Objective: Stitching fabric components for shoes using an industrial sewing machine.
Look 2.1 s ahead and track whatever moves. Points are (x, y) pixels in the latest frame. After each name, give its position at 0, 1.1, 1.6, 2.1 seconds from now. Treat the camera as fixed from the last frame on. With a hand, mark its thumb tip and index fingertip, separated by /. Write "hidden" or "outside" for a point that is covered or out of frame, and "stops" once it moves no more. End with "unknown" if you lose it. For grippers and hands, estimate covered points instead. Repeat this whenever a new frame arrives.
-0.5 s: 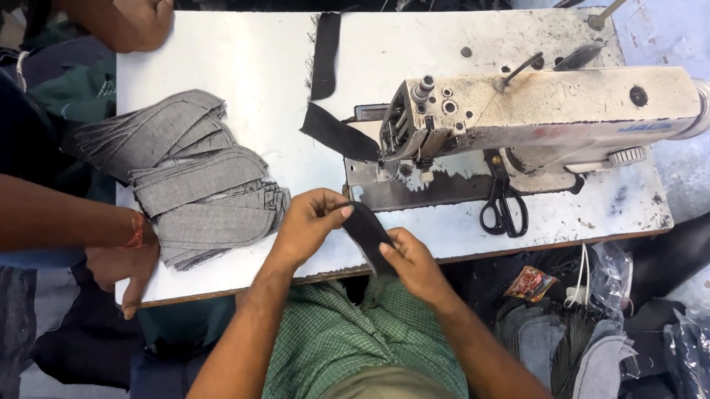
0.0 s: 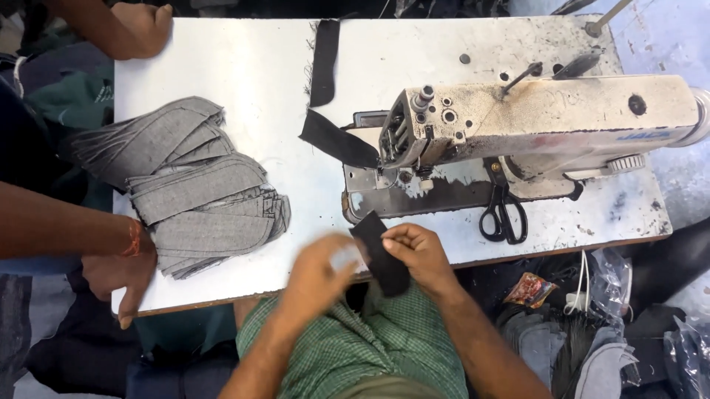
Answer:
black curved fabric piece: (382, 254) (375, 269) stops
left hand: (363, 261)/(358, 248) (369, 247)/(371, 241) (364, 238)/(364, 240) (364, 231)/(361, 234)
right hand: (388, 244)/(386, 236) (375, 255)/(376, 254) (374, 253)/(369, 257) (372, 250)/(369, 258)

